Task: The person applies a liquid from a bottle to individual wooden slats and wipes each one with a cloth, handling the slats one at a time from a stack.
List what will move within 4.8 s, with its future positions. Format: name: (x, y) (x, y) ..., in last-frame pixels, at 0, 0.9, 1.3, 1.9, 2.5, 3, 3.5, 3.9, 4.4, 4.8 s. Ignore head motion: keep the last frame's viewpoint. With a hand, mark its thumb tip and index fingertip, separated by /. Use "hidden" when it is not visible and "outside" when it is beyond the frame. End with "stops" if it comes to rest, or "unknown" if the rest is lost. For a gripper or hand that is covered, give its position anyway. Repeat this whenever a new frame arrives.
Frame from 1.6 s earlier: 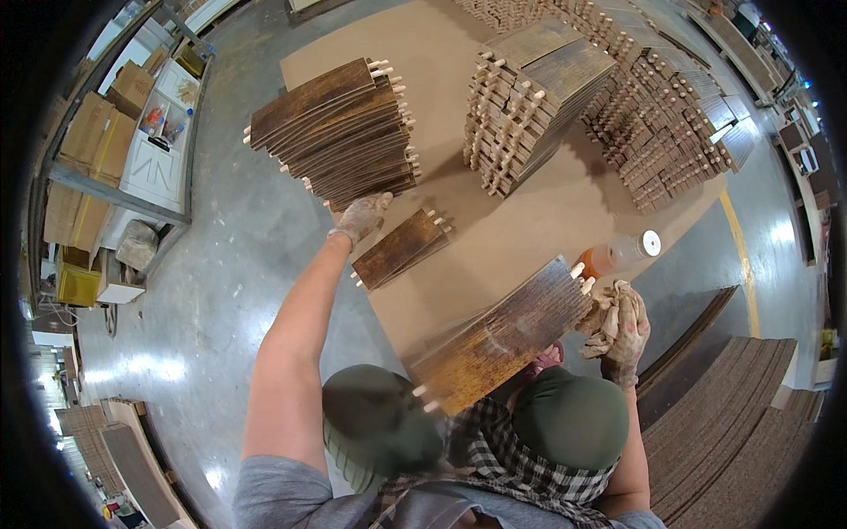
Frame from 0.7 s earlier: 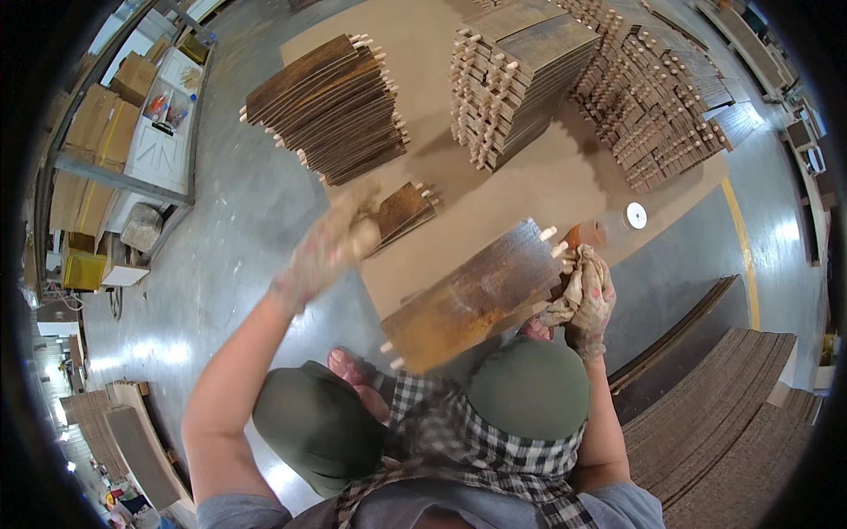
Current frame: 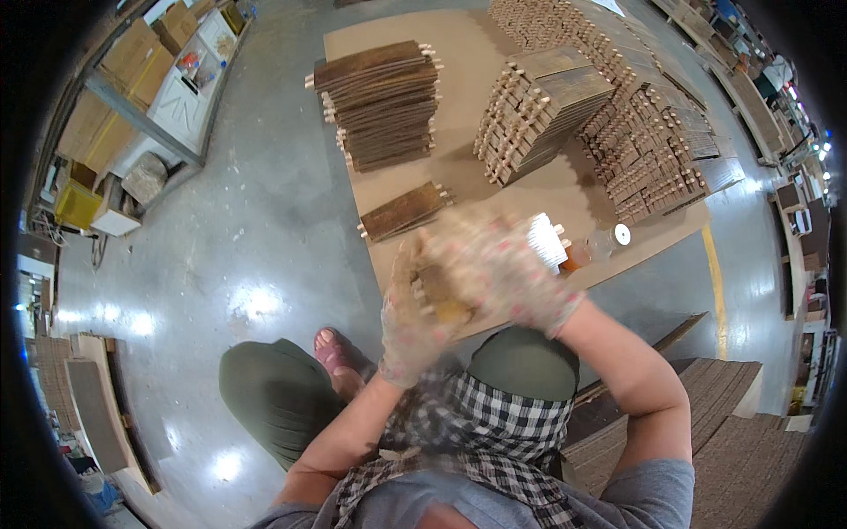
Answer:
crumpled beige cloth: (457, 258) (443, 257) (546, 234) (577, 243) (533, 214) (494, 259) (471, 270) (502, 284) (485, 287) (485, 262)
dark wooden slat with dowels: (487, 270) (492, 257) (477, 264) (490, 242) (484, 265) (498, 260) (506, 251) (488, 256) stops
left hand: (472, 308)/(407, 241) (465, 296)/(390, 232) (449, 301)/(411, 240) (446, 305)/(452, 266) (467, 302)/(422, 236) (470, 306)/(428, 242) (475, 304)/(425, 240) (468, 304)/(422, 237) (483, 307)/(425, 237) (478, 300)/(421, 237)
right hand: (462, 275)/(447, 241) (441, 274)/(438, 253) (538, 228)/(530, 194) (562, 251)/(559, 227) (524, 218)/(511, 197) (509, 296)/(491, 288) (473, 322)/(458, 310) (499, 285)/(510, 278) (479, 300)/(496, 281) (468, 279)/(474, 260)

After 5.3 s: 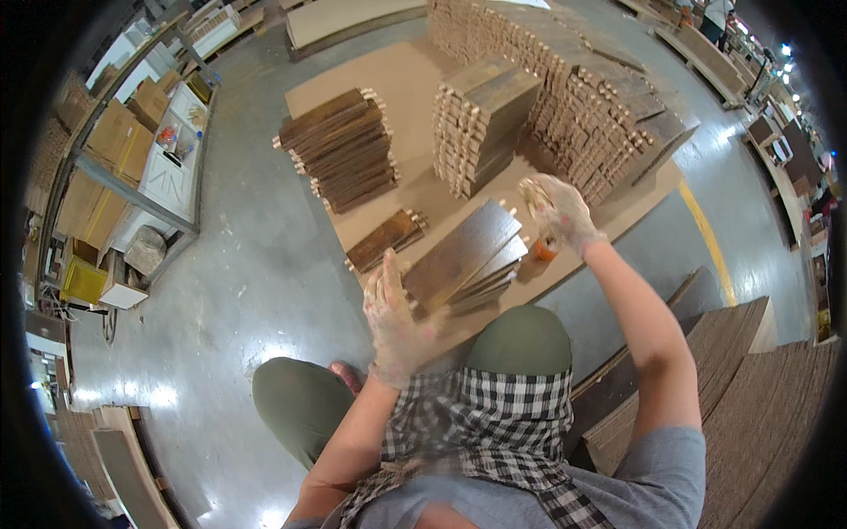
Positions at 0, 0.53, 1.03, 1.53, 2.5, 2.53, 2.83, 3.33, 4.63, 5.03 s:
crumpled beige cloth: (537, 205) (558, 251) (557, 288) (557, 294) (562, 292) (563, 290) (588, 244) (440, 277) (529, 226) (509, 229)
dark wooden slat with dowels: (462, 257) (385, 225) (406, 256) (390, 242) (390, 239) (388, 240) stops
dark wooden slat with dowels: (487, 267) (487, 267) (487, 267) (487, 267) (487, 267) (487, 267) (487, 267) (465, 267) (469, 258) (462, 265)
left hand: (454, 305)/(391, 248) (370, 246)/(352, 199) (397, 254)/(381, 232) (401, 252)/(382, 229) (389, 268)/(381, 222) (389, 269)/(380, 223) (384, 220)/(344, 201) (458, 317)/(413, 272) (443, 304)/(405, 258) (444, 311)/(405, 267)
right hand: (529, 198)/(520, 186) (570, 240)/(567, 223) (565, 278)/(563, 263) (567, 281)/(560, 275) (572, 281)/(571, 270) (573, 280)/(574, 267) (605, 227)/(596, 205) (443, 293)/(423, 267) (512, 213)/(514, 209) (482, 233)/(497, 223)

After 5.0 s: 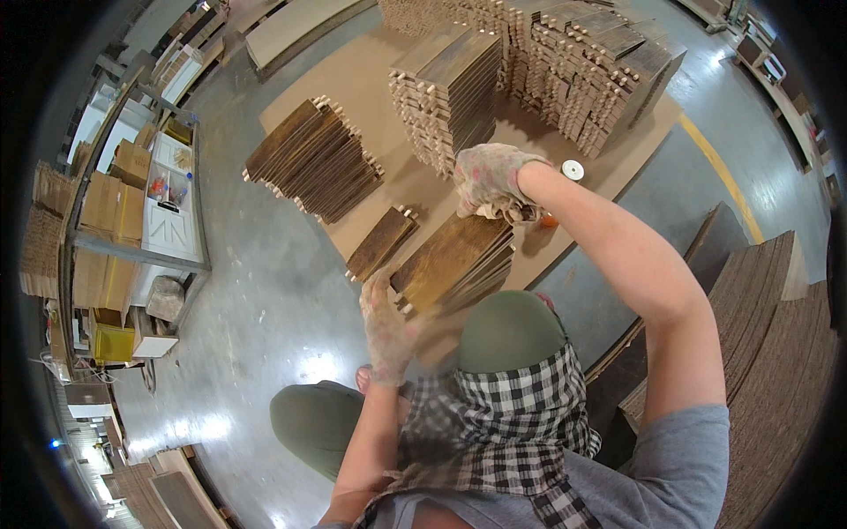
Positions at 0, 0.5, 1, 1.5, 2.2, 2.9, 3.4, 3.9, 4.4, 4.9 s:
crumpled beige cloth: (496, 205) (489, 213) (522, 194) (525, 210) (491, 193) (515, 182) (438, 252) (509, 208) (539, 224) (526, 194)
dark wooden slat with dowels: (447, 257) (446, 263) (450, 246) (449, 261) (446, 258) (446, 249) (449, 239) (456, 252) (372, 228) (377, 241)
left hand: (442, 305)/(394, 269) (445, 305)/(395, 268) (438, 293)/(395, 254) (446, 310)/(395, 252) (450, 293)/(371, 257) (451, 300)/(371, 255) (451, 306)/(367, 264) (449, 288)/(422, 229) (375, 253)/(349, 219) (388, 274)/(344, 227)
right hand: (468, 216)/(483, 201) (459, 228)/(469, 206) (511, 203)/(485, 178) (514, 207)/(502, 194) (477, 201)/(460, 170) (511, 181)/(491, 161) (412, 297)/(404, 280) (515, 206)/(508, 179) (563, 216)/(554, 189) (534, 166)/(528, 148)

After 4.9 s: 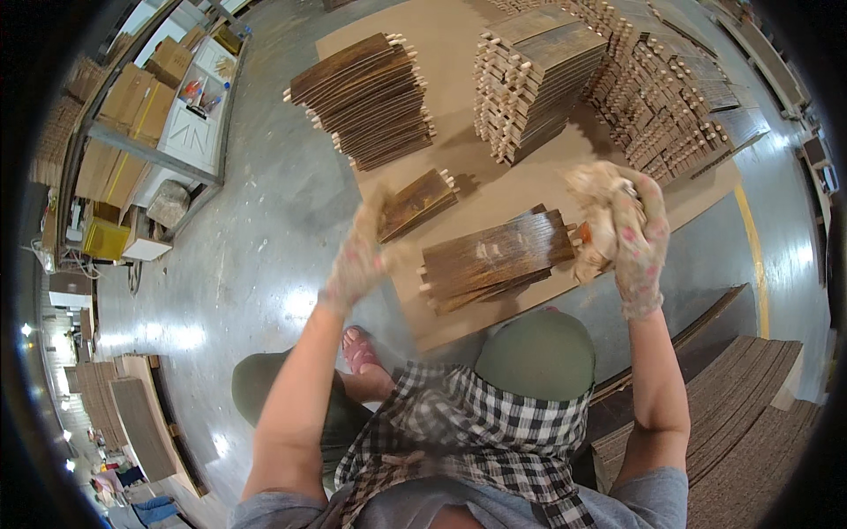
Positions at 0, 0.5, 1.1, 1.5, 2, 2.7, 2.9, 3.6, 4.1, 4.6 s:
crumpled beige cloth: (596, 216) (428, 252) (585, 194) (564, 202) (457, 262) (573, 225) (584, 229) (565, 218) (588, 194) (488, 245)
left hand: (417, 249)/(381, 183) (473, 295)/(427, 239) (478, 301)/(418, 234) (481, 309)/(415, 245) (479, 301)/(410, 240) (470, 299)/(425, 239) (458, 292)/(427, 232) (474, 303)/(420, 241) (493, 305)/(422, 239) (486, 304)/(407, 240)
right hand: (614, 190)/(613, 168) (427, 270)/(406, 230) (573, 160)/(561, 132) (557, 190)/(552, 171) (482, 295)/(466, 275) (556, 217)/(560, 190) (567, 233)/(567, 192) (552, 229)/(552, 186) (588, 191)/(589, 164) (498, 271)/(490, 221)

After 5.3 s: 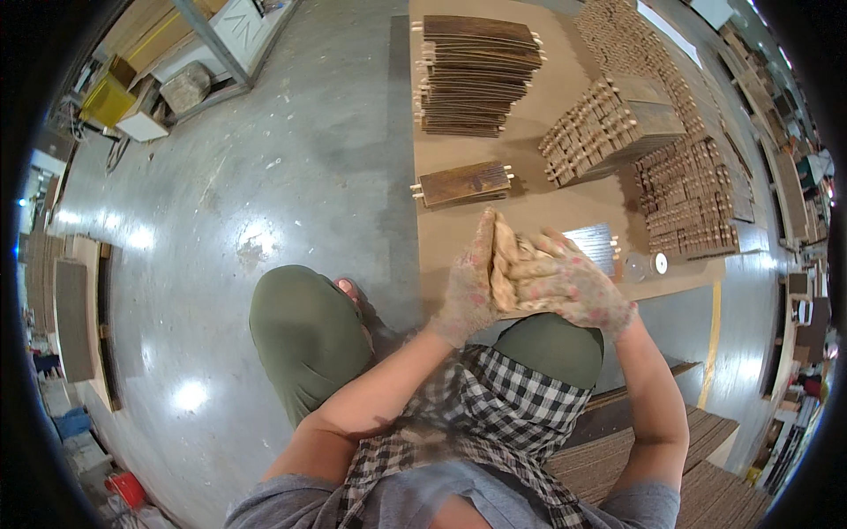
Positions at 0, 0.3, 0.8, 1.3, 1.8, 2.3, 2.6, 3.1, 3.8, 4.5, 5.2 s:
crumpled beige cloth: (510, 264) (536, 249) (608, 239) (615, 254) (640, 249) (574, 229) (615, 213) (535, 249) (530, 248) (557, 236) (624, 250)
dark wooden slat with dowels: (549, 261) (553, 256) (551, 262) (472, 170) (464, 182) stops
dark wooden slat with dowels: hidden hidden hidden (566, 257) (566, 257) (554, 260) (556, 255) (550, 265) (552, 258) (556, 259) (569, 251)
left hand: (526, 288)/(484, 207) (532, 293)/(501, 213) (527, 294)/(534, 237) (454, 198)/(447, 157) (491, 240)/(450, 175) (522, 291)/(496, 217) (527, 294)/(493, 217) (532, 289)/(492, 210) (533, 291)/(492, 210) (512, 289)/(485, 208) (504, 273)/(513, 222)
right hand: (544, 300)/(523, 286) (568, 289)/(551, 262) (617, 247)/(619, 227) (629, 278)/(636, 259) (649, 260)/(660, 235) (561, 240)/(555, 216) (609, 222)/(609, 205) (534, 247)/(551, 230) (522, 269)/(521, 246) (530, 261)/(523, 234) (612, 253)/(616, 226)

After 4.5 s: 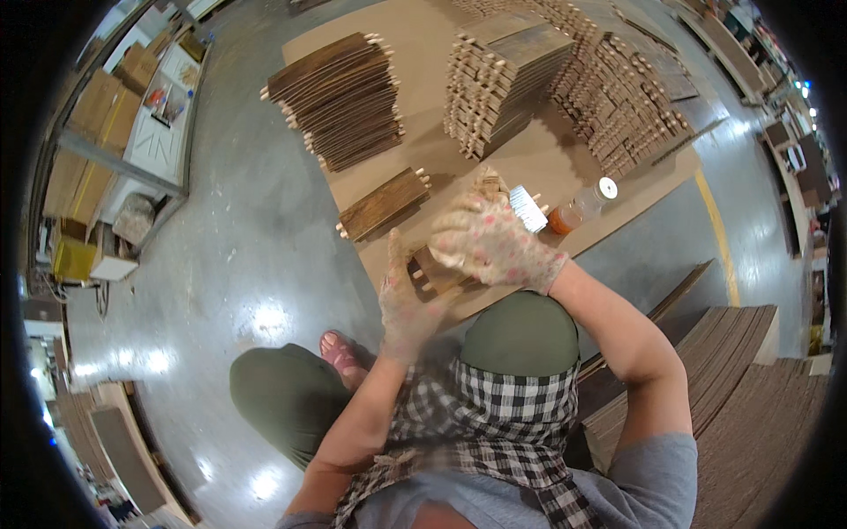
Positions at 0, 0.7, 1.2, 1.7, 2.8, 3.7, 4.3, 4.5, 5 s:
crumpled beige cloth: (476, 218) (553, 200) (536, 201) (561, 187) (505, 224) (483, 205) (562, 182) (496, 210) (479, 233)
left hand: (458, 288)/(393, 226) (438, 279)/(417, 229) (458, 290)/(412, 230) (475, 293)/(410, 231) (475, 287)/(406, 229) (475, 282)/(406, 226) (463, 289)/(431, 236) stops
right hand: (460, 255)/(442, 232) (542, 209)/(533, 179) (521, 212)/(517, 176) (556, 165)/(555, 158) (475, 247)/(487, 215) (456, 224)/(462, 216) (553, 178)/(552, 160) (495, 220)/(494, 206) (476, 253)/(469, 227)

